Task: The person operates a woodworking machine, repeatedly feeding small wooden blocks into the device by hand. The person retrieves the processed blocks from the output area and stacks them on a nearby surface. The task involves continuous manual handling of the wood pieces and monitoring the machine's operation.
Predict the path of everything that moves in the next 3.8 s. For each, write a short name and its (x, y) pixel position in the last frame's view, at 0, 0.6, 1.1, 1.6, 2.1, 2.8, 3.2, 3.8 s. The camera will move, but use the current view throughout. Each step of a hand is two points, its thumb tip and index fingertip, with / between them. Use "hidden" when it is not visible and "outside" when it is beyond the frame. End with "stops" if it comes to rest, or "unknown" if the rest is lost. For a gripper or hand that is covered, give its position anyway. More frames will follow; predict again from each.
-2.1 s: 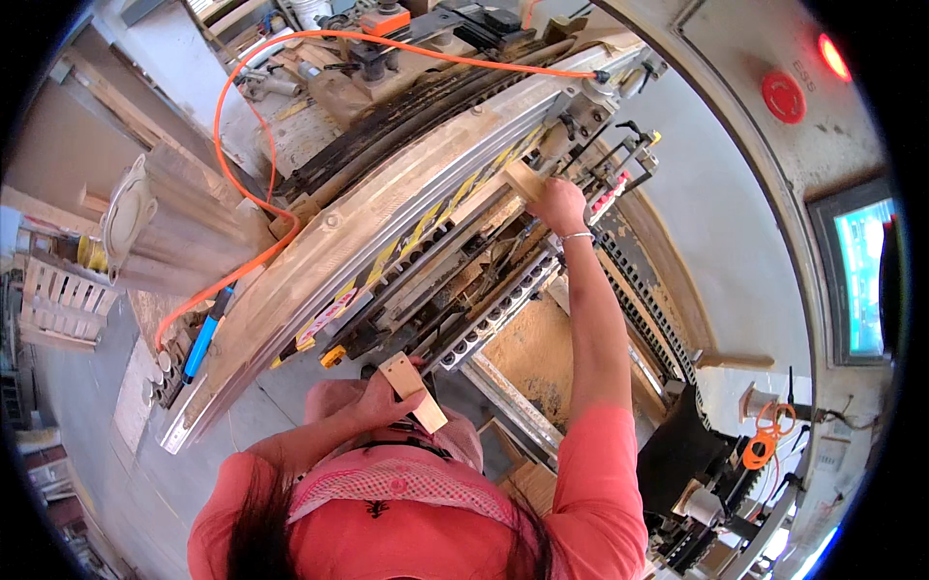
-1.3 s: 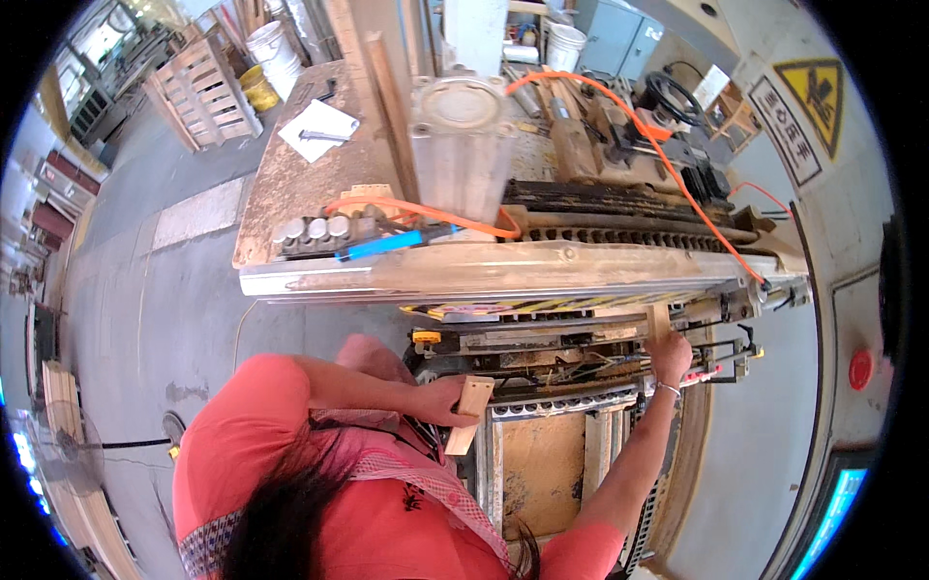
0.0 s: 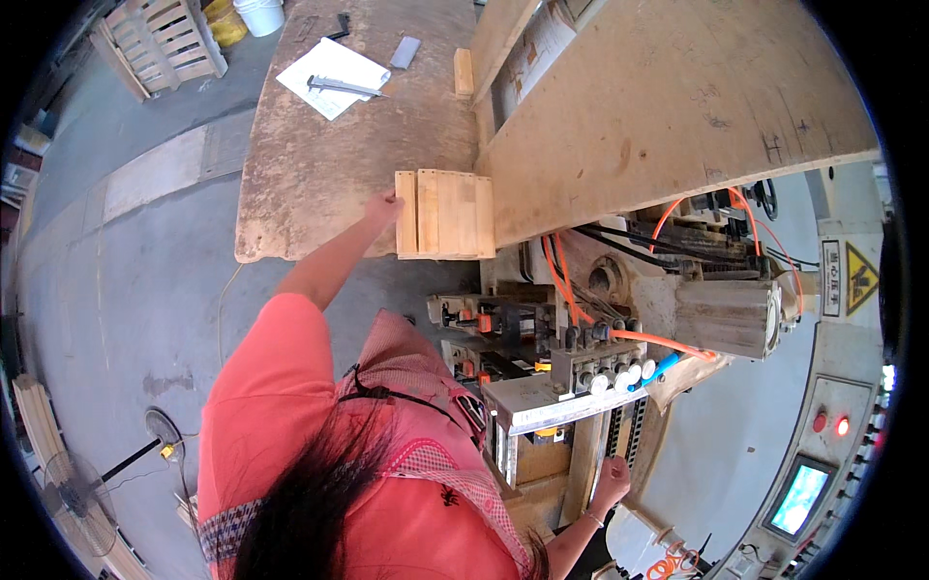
left hand: (402, 201)/(403, 196) (414, 176)/(412, 173) (414, 179)/(410, 182) (395, 259)/(392, 243) (401, 257)/(391, 250) (390, 290)/(382, 289) (488, 452)/(484, 452) (454, 548)/(440, 538)
right hand: (609, 461)/(617, 457) (572, 458)/(579, 454) (564, 468)/(572, 462) (569, 468)/(574, 466) (549, 483)/(555, 481) (392, 500)/(384, 495) (353, 548)/(353, 528) (376, 541)/(389, 531)

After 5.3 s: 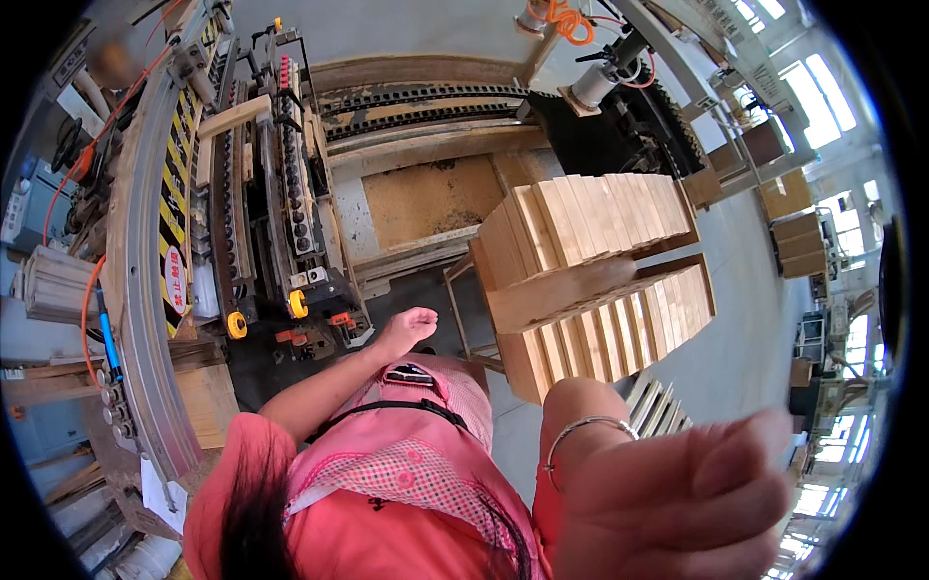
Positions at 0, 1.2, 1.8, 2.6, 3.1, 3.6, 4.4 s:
small light wooden block: hidden (609, 333) (575, 304) (262, 248) (291, 254) stops
left hand: (434, 326)/(434, 316) (345, 331)/(349, 315) (346, 313)/(349, 300) (273, 248)/(277, 242) (293, 251)/(287, 246) stops
right hand: outside (595, 354)/(604, 348) (578, 323)/(586, 310) (280, 240)/(263, 221) (252, 123)/(249, 104) (248, 124)/(251, 111) (249, 129)/(253, 115)

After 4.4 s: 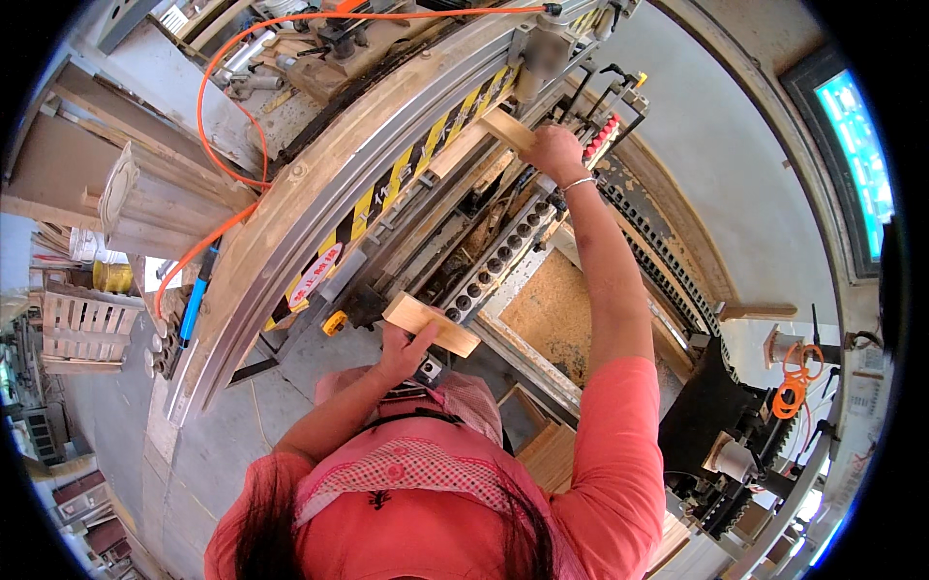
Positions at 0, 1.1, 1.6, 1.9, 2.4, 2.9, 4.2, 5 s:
small light wooden block: (431, 325) (428, 329) (427, 331) (428, 333) (431, 330) (434, 330) (378, 364) (406, 337)
left hand: (432, 326)/(436, 314) (428, 330)/(431, 314) (428, 333)/(433, 319) (430, 337)/(432, 320) (434, 333)/(438, 321) (439, 333)/(442, 322) (373, 363)/(388, 354) (408, 344)/(424, 337)
right hand: (524, 154)/(540, 145) (527, 152)/(549, 146) (521, 148)/(543, 140) (524, 148)/(543, 143) (524, 149)/(542, 146) (522, 146)/(541, 142) (224, 487)/(226, 483) outside

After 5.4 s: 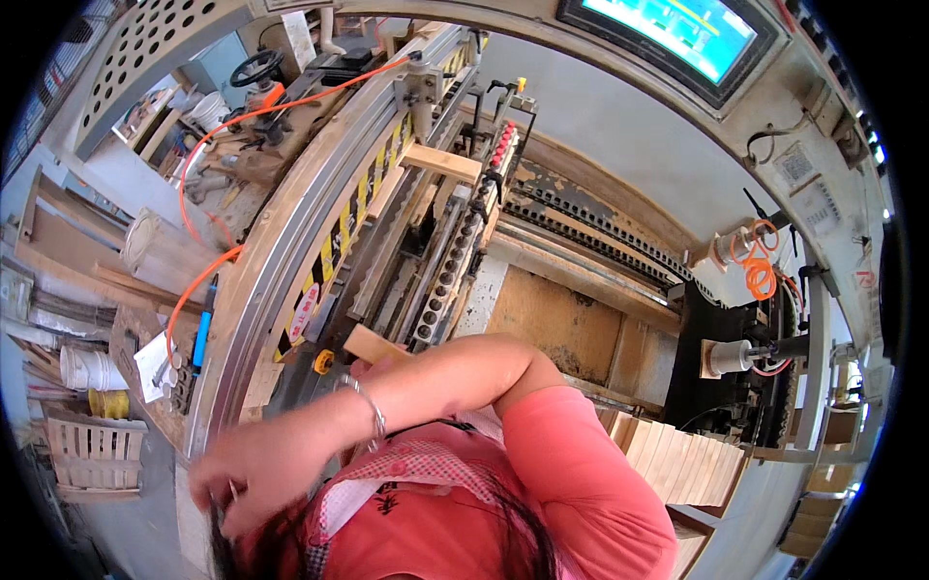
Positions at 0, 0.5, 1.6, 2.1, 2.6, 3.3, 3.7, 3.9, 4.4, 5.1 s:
small light wooden block: (443, 162) (443, 162) (443, 162) (443, 162) (443, 162) (443, 162) (434, 169) (432, 168) (397, 253) (388, 351)
small light wooden block: (380, 349) (398, 369) (402, 375) (410, 375) (414, 367) (435, 251) (437, 161) (436, 161) (424, 246) (438, 163)
left hand: (398, 359)/(408, 350) (387, 367)/(397, 358) (397, 369)/(410, 374) (407, 372)/(415, 371) (409, 364)/(418, 359) (437, 267)/(444, 260) (419, 246)/(427, 242) (418, 246)/(425, 241) (435, 262)/(435, 247) (406, 350)/(403, 336)
right hand: (227, 530)/(221, 512) (473, 506)/(433, 506) (380, 464)/(367, 447) (363, 454)/(352, 440) (776, 541)/(797, 538) (449, 277)/(459, 258) (452, 179)/(463, 168) (450, 179)/(460, 166) (444, 274)/(459, 253) (450, 181)/(462, 167)

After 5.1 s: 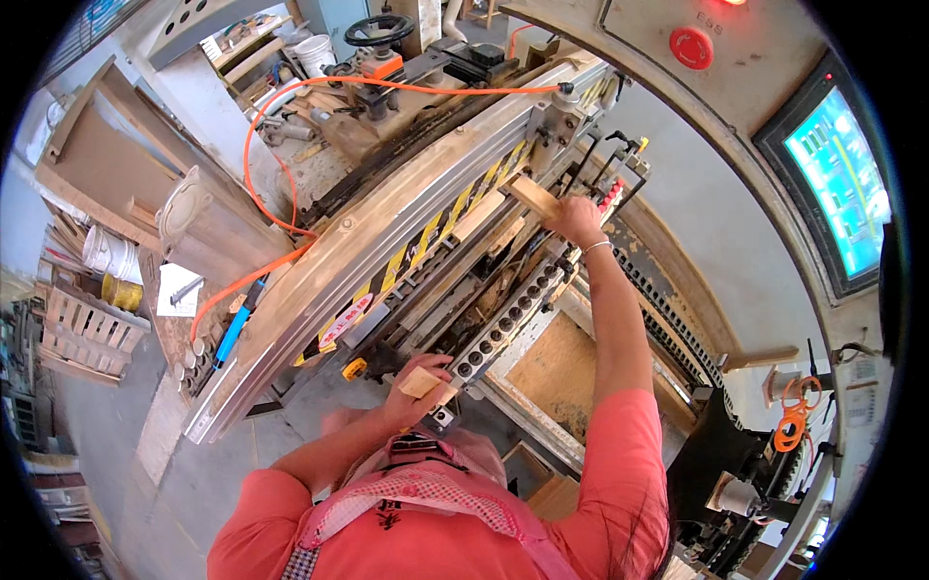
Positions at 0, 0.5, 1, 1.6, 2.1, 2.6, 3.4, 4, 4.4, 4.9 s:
small light wooden block: (427, 386) (430, 387) (430, 388) (429, 388) (431, 388) (372, 415) (264, 399) (259, 335) (259, 339) hidden
left hand: (443, 386)/(445, 372) (446, 391)/(449, 377) (446, 390)/(448, 380) (444, 393)/(446, 383) (446, 393)/(448, 380) (368, 406)/(389, 401) (264, 401)/(261, 392) (258, 337)/(258, 330) (257, 341)/(260, 340) (250, 354)/(253, 349)
right hand: (547, 224)/(563, 213) (544, 221)/(562, 213) (540, 217)/(560, 210) (530, 213)/(552, 207) (530, 212)/(550, 206) (533, 209)/(554, 202) (548, 203)/(568, 193) (573, 344)/(584, 336) (563, 407)/(572, 406) (558, 382)/(565, 374)

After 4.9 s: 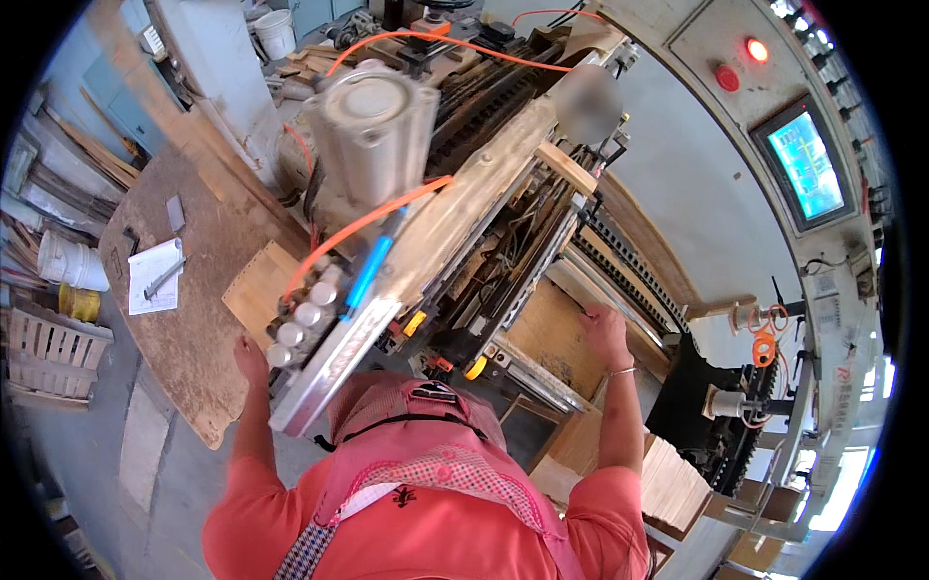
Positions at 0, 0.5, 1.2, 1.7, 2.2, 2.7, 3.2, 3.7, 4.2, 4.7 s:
small light wooden block: (568, 168) (560, 165) (545, 162) (539, 166) (536, 165) (537, 166) (537, 166) (562, 172) stops
left hand: (249, 339)/(249, 334) (477, 340)/(469, 323) (489, 337)/(482, 317) (488, 337)/(483, 318) (484, 339)/(481, 319) (482, 341)/(480, 318) (481, 338)/(479, 319) (481, 328)/(484, 302) (485, 315)/(488, 290) (482, 310)/(484, 283)
right hand: (584, 319)/(588, 311) (571, 187)/(580, 172) (553, 181)/(562, 174) (551, 184)/(558, 179) (546, 185)/(555, 176) (546, 182)/(554, 177) (550, 180)/(552, 177) (562, 236)/(577, 229) (514, 485)/(522, 487) (564, 556)/(575, 558)

